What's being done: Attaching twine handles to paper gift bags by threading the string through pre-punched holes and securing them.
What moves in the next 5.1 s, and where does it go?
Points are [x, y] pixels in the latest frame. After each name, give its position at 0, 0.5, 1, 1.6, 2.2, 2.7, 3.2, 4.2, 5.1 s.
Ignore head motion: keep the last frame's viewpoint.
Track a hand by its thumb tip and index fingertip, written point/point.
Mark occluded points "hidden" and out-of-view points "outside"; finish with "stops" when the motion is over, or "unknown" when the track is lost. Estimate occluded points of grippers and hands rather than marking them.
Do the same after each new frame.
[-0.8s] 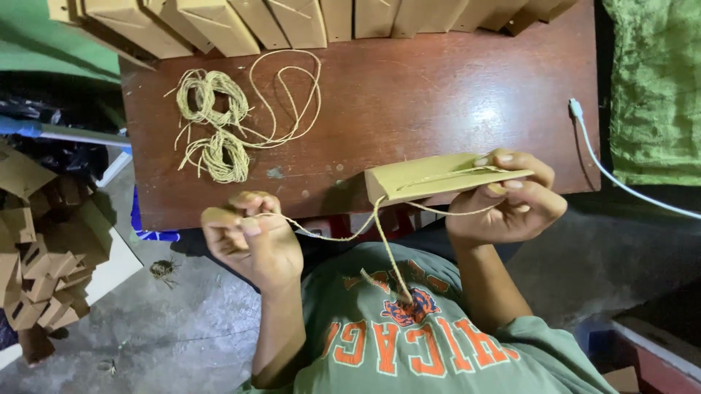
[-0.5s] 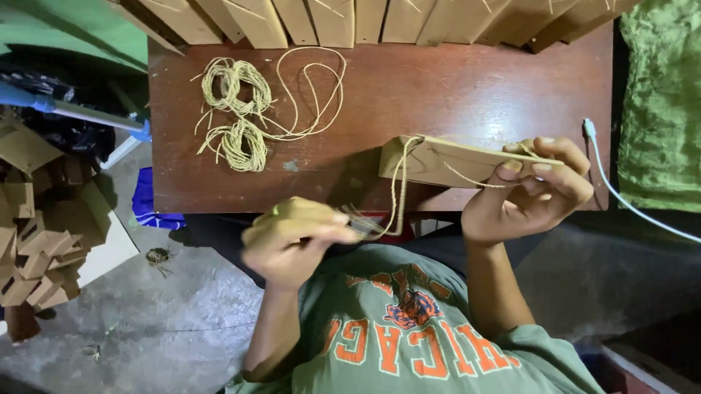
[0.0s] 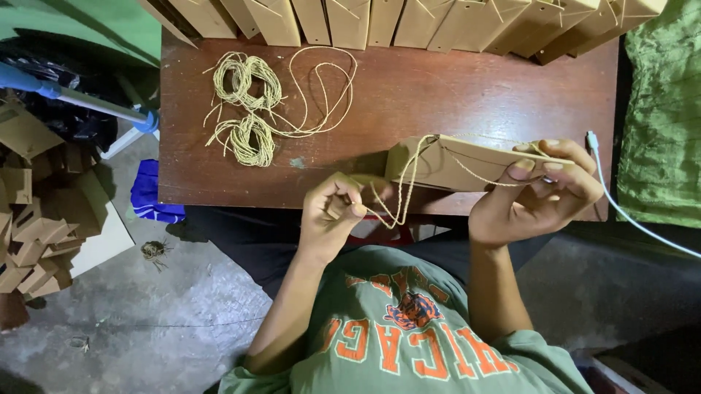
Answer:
twine handle strands: [399, 206] [395, 206] [395, 200] [391, 199] [325, 163] [309, 166] [302, 164] [313, 158] [304, 166]
left hand: [369, 212]/[356, 205] [362, 211]/[350, 203] [351, 203]/[340, 177] [344, 208]/[336, 197] [224, 189]/[227, 170] [190, 183]/[190, 179] [157, 181]/[164, 169] [180, 167]/[182, 155] [175, 172]/[174, 170]
right hand: [527, 161]/[555, 169] [531, 163]/[558, 172] [530, 168]/[558, 175] [526, 167]/[555, 174] [507, 164]/[563, 162] [493, 162]/[542, 145] [506, 151]/[545, 145] [520, 169]/[543, 137] [527, 173]/[511, 145]

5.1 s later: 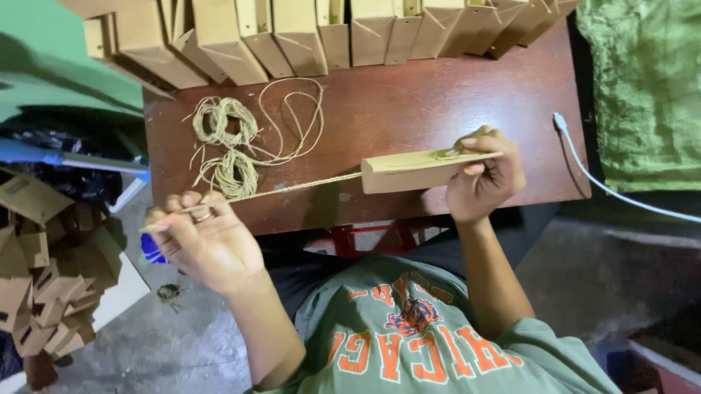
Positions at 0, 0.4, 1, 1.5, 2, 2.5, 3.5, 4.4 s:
brown paper gift bag: [422, 170] [424, 173] [422, 173] [426, 171] [424, 173] [435, 173] [450, 189] [405, 199]
twine handle strands: [279, 190] [280, 190] [277, 195] [271, 194] [268, 203] [289, 219] [313, 198] [298, 241]
left hand: [161, 214]/[160, 212] [179, 210]/[164, 206] [188, 215]/[152, 217] [161, 212]/[165, 227] [145, 224]/[146, 217] [159, 241]/[168, 245] [390, 208]/[377, 175] [348, 199]/[352, 205]
right hand: [476, 168]/[465, 143] [478, 175]/[468, 146] [480, 179]/[479, 147] [489, 164]/[476, 149] [481, 169]/[472, 163] [501, 158]/[492, 157] [495, 190]/[500, 190] [459, 190]/[453, 185]

